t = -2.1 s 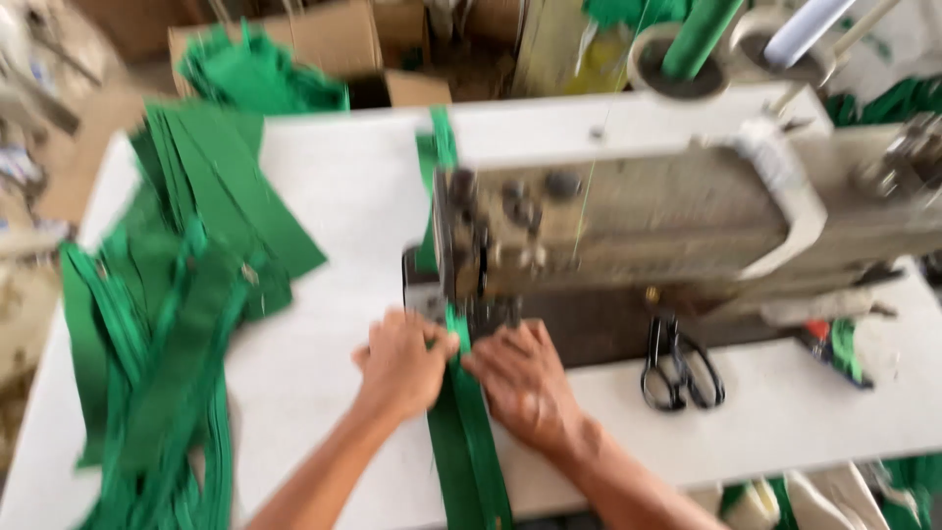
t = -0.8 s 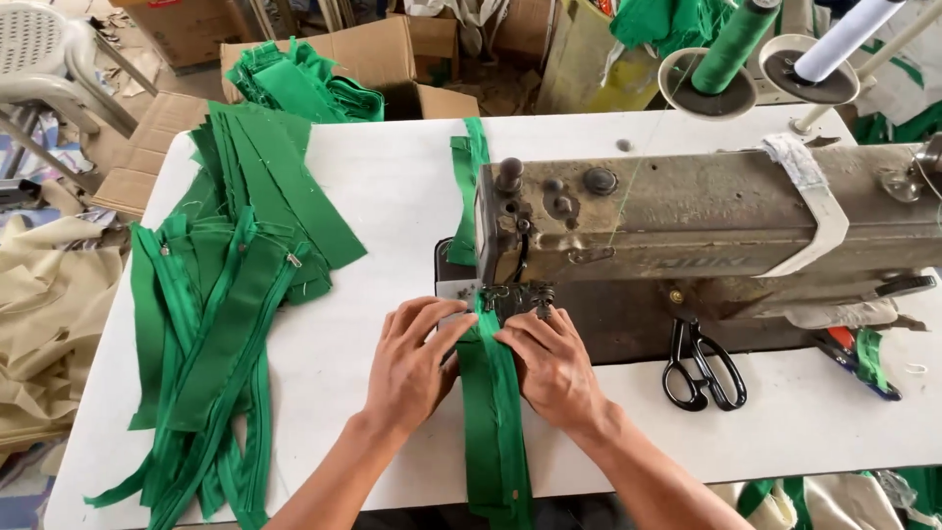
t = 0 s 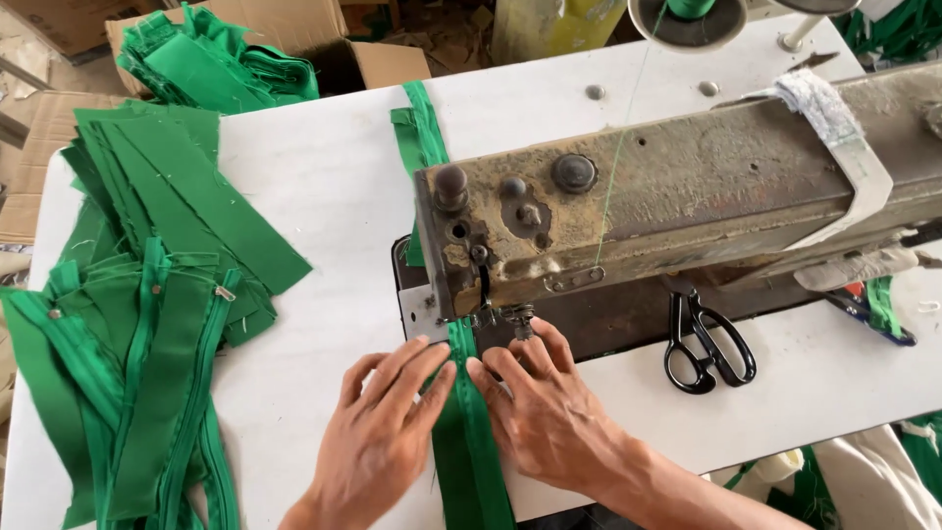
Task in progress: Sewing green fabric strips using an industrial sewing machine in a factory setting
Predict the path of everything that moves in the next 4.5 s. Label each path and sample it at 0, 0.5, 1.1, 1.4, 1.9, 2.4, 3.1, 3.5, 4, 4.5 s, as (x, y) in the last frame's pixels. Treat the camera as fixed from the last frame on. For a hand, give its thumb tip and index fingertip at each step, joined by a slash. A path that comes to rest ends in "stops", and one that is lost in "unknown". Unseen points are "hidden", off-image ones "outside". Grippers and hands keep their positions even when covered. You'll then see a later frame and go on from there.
green fabric strip with zipper: (469, 446) (476, 448) (480, 452) (478, 455) (485, 443) (478, 438) (475, 438) (485, 438) stops
left hand: (432, 400)/(453, 363) (450, 419)/(461, 375) (451, 418)/(461, 374) (456, 419)/(462, 375) (470, 428)/(470, 381) (465, 429)/(471, 371) (451, 431)/(467, 369) (465, 422)/(470, 366) (464, 423)/(471, 367) (463, 410)/(466, 351)
right hand: (486, 399)/(473, 365) (496, 377)/(495, 354) (494, 388)/(480, 353) (490, 397)/(479, 352) (492, 399)/(477, 348) (494, 399)/(482, 358) (486, 399)/(471, 354) (480, 408)/(471, 342) (480, 415)/(474, 347) (476, 396)/(470, 329)

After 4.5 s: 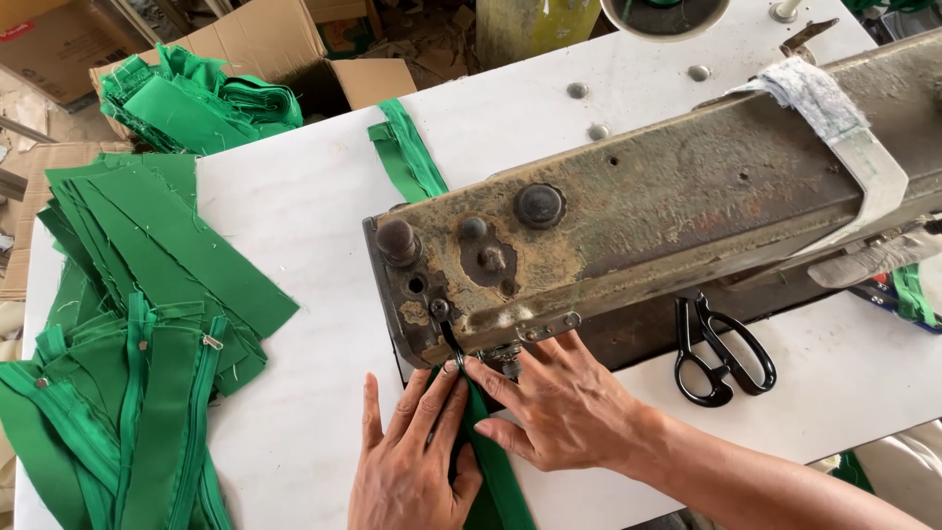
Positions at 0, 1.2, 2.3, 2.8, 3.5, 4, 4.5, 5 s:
green fabric strip with zipper: (489, 468) (488, 473) (485, 458) (485, 464) (476, 459) (474, 454) stops
left hand: (467, 446)/(465, 383) (477, 432)/(465, 374) (482, 431)/(464, 373) (474, 427)/(464, 365) stops
right hand: (479, 429)/(468, 358) (472, 428)/(476, 356) (475, 423)/(471, 350) (491, 430)/(482, 355) (770, 333)/(832, 281) (766, 333)/(846, 269) (765, 332)/(827, 279) (767, 335)/(846, 270)

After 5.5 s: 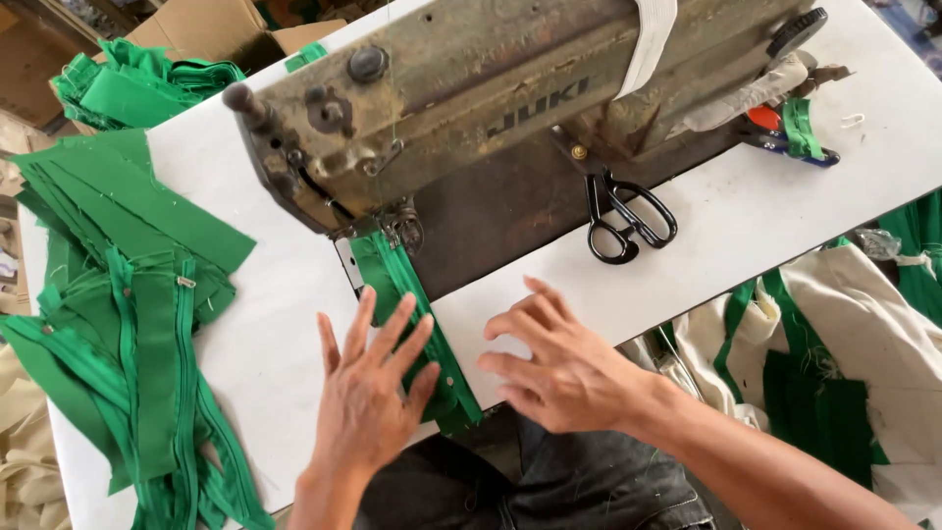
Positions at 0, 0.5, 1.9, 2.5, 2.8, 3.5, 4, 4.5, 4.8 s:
green fabric strip with zipper: (412, 324) (406, 329) (396, 337) (396, 329) (405, 326) (410, 320) (404, 327) stops
left hand: (439, 366)/(430, 320) (444, 413)/(445, 381) (421, 409)/(420, 405) (417, 396)/(422, 390) (435, 400)/(438, 395) (452, 402)/(456, 388) (453, 413)/(455, 391) (420, 326)/(403, 291) (420, 330)/(403, 299)
right hand: (498, 381)/(487, 365) (473, 408)/(462, 390) (444, 397)/(454, 413) (436, 406)/(455, 411) (470, 415)/(461, 387) (466, 405)/(472, 407) (467, 408)/(474, 411) (459, 420)/(465, 419) (462, 422)/(462, 418)

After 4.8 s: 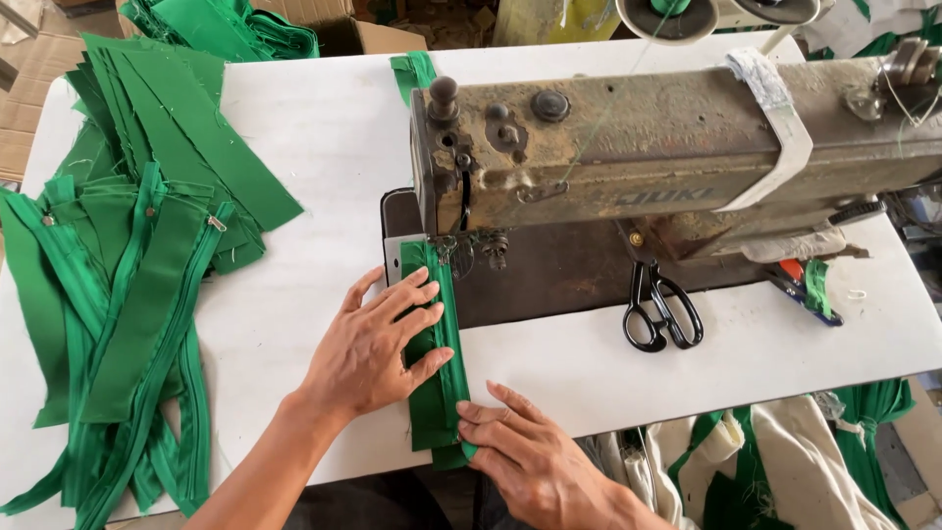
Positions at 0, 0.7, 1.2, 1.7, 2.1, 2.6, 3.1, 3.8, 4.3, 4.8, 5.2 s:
green fabric strip with zipper: (434, 349) (434, 344) (435, 327) (430, 300) (426, 279) (431, 254) (414, 241) (414, 214) (415, 207) stops
left hand: (449, 349)/(438, 314) (447, 343)/(434, 311) (446, 325)/(435, 290) (444, 299)/(431, 264) (440, 277)/(430, 236) (438, 280)/(430, 208) (416, 256)/(412, 185) (435, 296)/(445, 276) (441, 286)/(440, 287) (438, 282)/(438, 283) (438, 285)/(426, 266)
right hand: (469, 456)/(469, 452) (461, 446)/(465, 446) (467, 420)/(467, 422) (465, 388)/(468, 397) (465, 360)/(465, 369) (475, 330)/(469, 339) (458, 307)/(461, 315) (455, 300)/(465, 311) (456, 311)/(462, 310) (455, 291)/(451, 288) (452, 289)/(450, 288)

